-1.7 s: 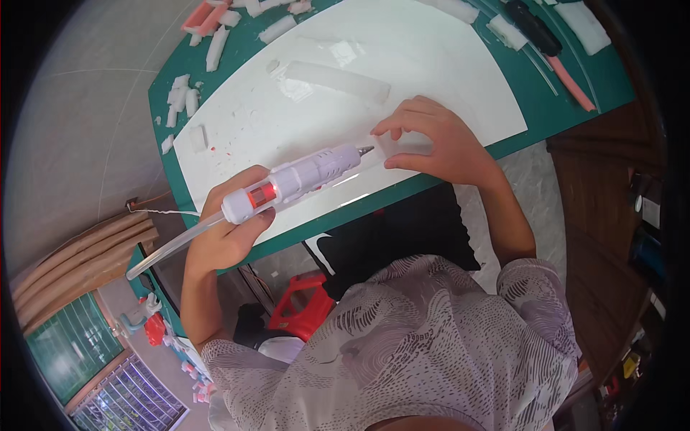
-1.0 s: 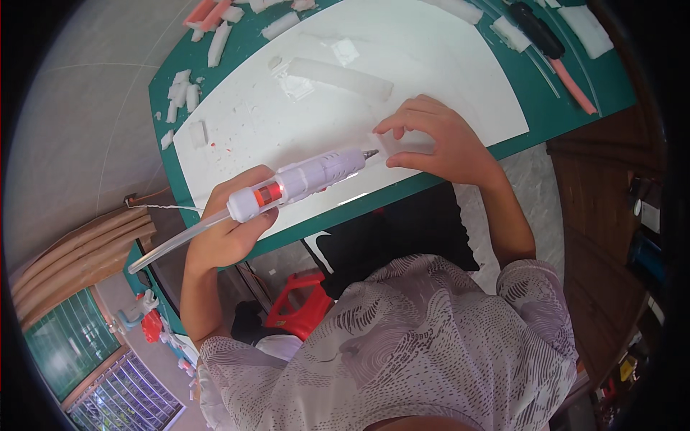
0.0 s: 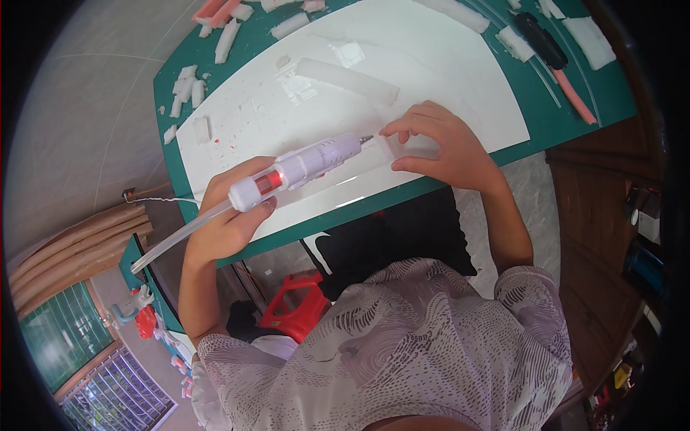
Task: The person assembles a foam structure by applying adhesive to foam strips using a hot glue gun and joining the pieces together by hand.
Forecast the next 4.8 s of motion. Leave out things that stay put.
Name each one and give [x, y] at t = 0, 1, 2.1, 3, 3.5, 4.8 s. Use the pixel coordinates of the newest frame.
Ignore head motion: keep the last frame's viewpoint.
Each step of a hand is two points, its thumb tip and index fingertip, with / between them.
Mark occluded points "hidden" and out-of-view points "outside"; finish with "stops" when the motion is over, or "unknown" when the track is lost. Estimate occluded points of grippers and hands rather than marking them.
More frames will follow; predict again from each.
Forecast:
white hot glue gun: [298, 170] [221, 229] [235, 226] [230, 216] [239, 194] [237, 193]
white foam frame assembly: [418, 149] [339, 170] [348, 165] [347, 165] [349, 162] [342, 167]
long flat white foam strip: [347, 81] [347, 81] [347, 81] [347, 81] [347, 81] [310, 100]
left hand: [267, 208]/[272, 176] [218, 265]/[219, 232] [229, 260]/[234, 247] [228, 253]/[232, 235] [226, 224]/[223, 200] [307, 197]/[282, 170]
right hand: [399, 167]/[388, 136] [327, 227]/[315, 188] [300, 205]/[297, 181] [300, 205]/[297, 182] [307, 207]/[297, 174] [339, 104]/[303, 88]

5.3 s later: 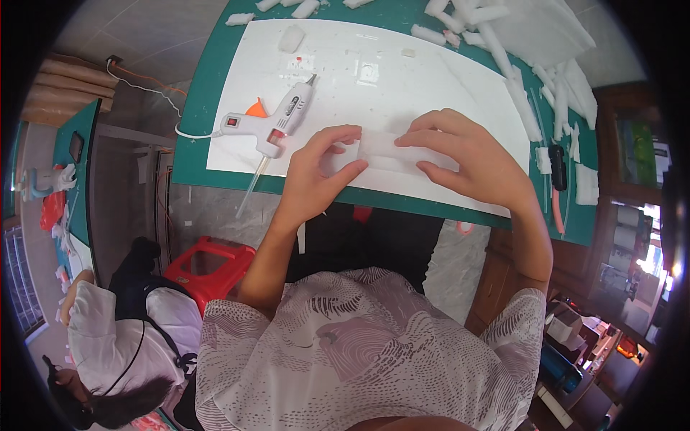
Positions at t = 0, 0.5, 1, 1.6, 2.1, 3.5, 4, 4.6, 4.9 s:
left hand: [363, 165]/[357, 130] [366, 169]/[369, 137] [358, 164]/[360, 138] [351, 163]/[353, 137] [348, 163]/[351, 137] unknown
right hand: [427, 164]/[407, 142] [426, 169]/[406, 146] [462, 187]/[472, 141] [453, 180]/[464, 145] [447, 178]/[457, 150] [447, 180]/[461, 161] [449, 178]/[462, 157] [454, 179]/[462, 158] [456, 178]/[461, 158]

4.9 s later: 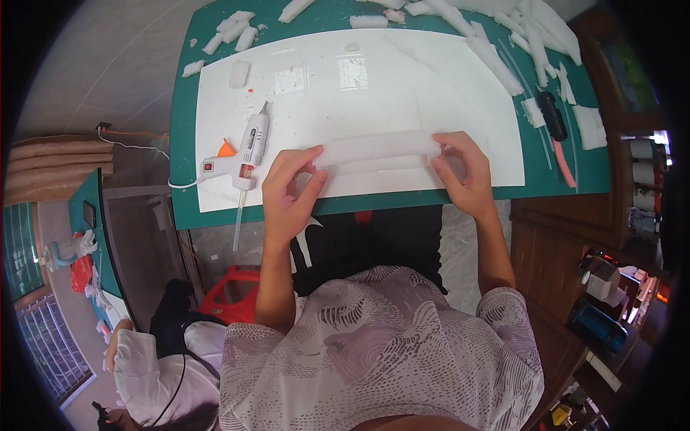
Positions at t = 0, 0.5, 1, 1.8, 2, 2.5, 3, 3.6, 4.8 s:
white foam frame assembly: [377, 164] [378, 164] [379, 164] [378, 153] [377, 152] [377, 160] [377, 159] [375, 160] [383, 150]
long flat white foam strip: [377, 147] [378, 147] [379, 147] [377, 124] [376, 124] [375, 131] [373, 131] [374, 133] [376, 123]
left hand: [323, 176]/[318, 148] [323, 174]/[320, 148] [325, 173]/[320, 147] [332, 184]/[309, 131] [338, 189]/[315, 124] [338, 190]/[322, 127] [338, 195]/[324, 136] [343, 197]/[318, 135] [344, 189]/[313, 118]
right hand: [435, 160]/[433, 137] [436, 160]/[436, 138] [435, 161]/[435, 139] [437, 144]/[434, 117] [435, 144]/[431, 117] [436, 148]/[430, 119] [422, 184]/[426, 114] [424, 188]/[425, 121] [425, 172]/[432, 104]

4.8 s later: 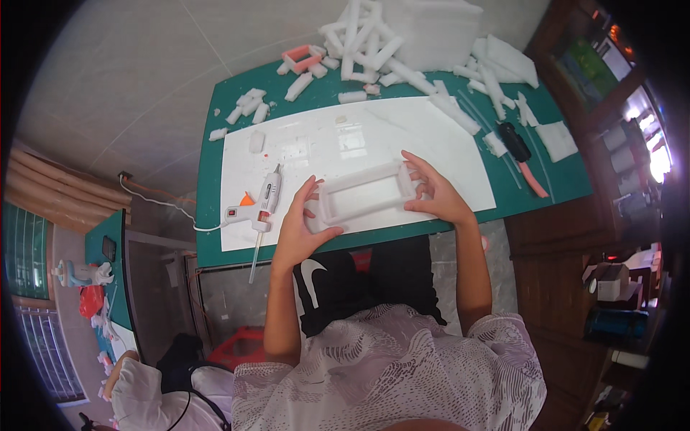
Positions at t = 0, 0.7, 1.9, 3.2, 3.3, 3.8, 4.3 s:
white foam frame assembly: [367, 195] [455, 105] [358, 1] stops
long flat white foam strip: [361, 177] [476, 106] outside outside stops
thick white foam strip: [491, 82] [491, 82] [491, 82] [518, 54] [525, 53] [496, 69] hidden
left hand: [340, 233]/[312, 176] [337, 218]/[328, 190] [336, 226]/[335, 213] [321, 219]/[320, 216] [321, 218]/[320, 215] [325, 216]/[323, 214] [328, 217]/[327, 214]
right hand: [404, 211]/[403, 155] [492, 135]/[456, 126] [362, 16]/outside [515, 77]/[528, 64] [521, 77]/[533, 63] [476, 92]/[465, 68] [480, 88]/[474, 77]

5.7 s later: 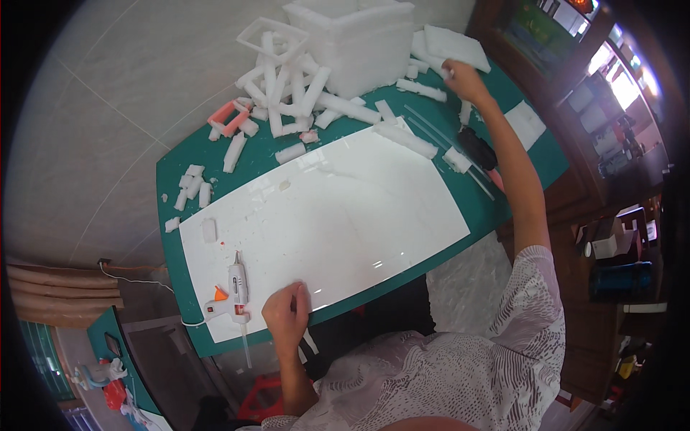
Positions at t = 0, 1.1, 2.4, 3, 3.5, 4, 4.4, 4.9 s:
ragged white foam strip: [405, 139] [405, 139] [405, 139] [405, 139] [398, 147] [393, 155] stops
thick white foam strip: [437, 65] [436, 90] [414, 116] [417, 121] [402, 133] [401, 144] stops
narrow white foam strip: [422, 91] [422, 91] [429, 102] hidden hidden [407, 132] stops
right hand: [447, 79]/[442, 71] [468, 66]/[461, 59] [433, 111]/[426, 90] [415, 125]/[411, 108] [399, 134]/[396, 123] [397, 155]/[393, 142] [394, 143]/[393, 139] [392, 148]/[395, 146]

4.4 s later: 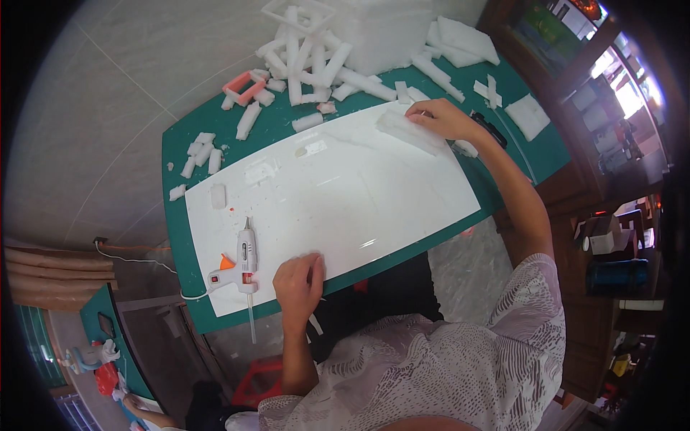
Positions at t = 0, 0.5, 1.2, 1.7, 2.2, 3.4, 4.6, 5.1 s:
ragged white foam strip: [409, 134] [408, 135] [340, 242] [302, 235] [298, 230] stops
thick white foam strip: [416, 124] [413, 127] [340, 219] [356, 143] [347, 178] [341, 194] [301, 126] [280, 161]
small white foam block: [219, 196] [219, 196] [219, 196] [219, 196] [219, 196] [297, 198] [351, 214] [351, 214]
left hand: [318, 260]/[316, 259] [319, 260]/[316, 258] [325, 259]/[308, 246] [319, 259]/[300, 258] [313, 270]/[300, 261] [285, 193]/[291, 183] [230, 287]/[229, 261] [227, 278]/[227, 258]
right hand: [410, 120]/[408, 117] [407, 125]/[409, 125] [352, 240]/[336, 210] [364, 163]/[358, 140] [362, 187]/[353, 168] [362, 190]/[346, 175] [308, 129]/[303, 115] [296, 163]/[285, 146]

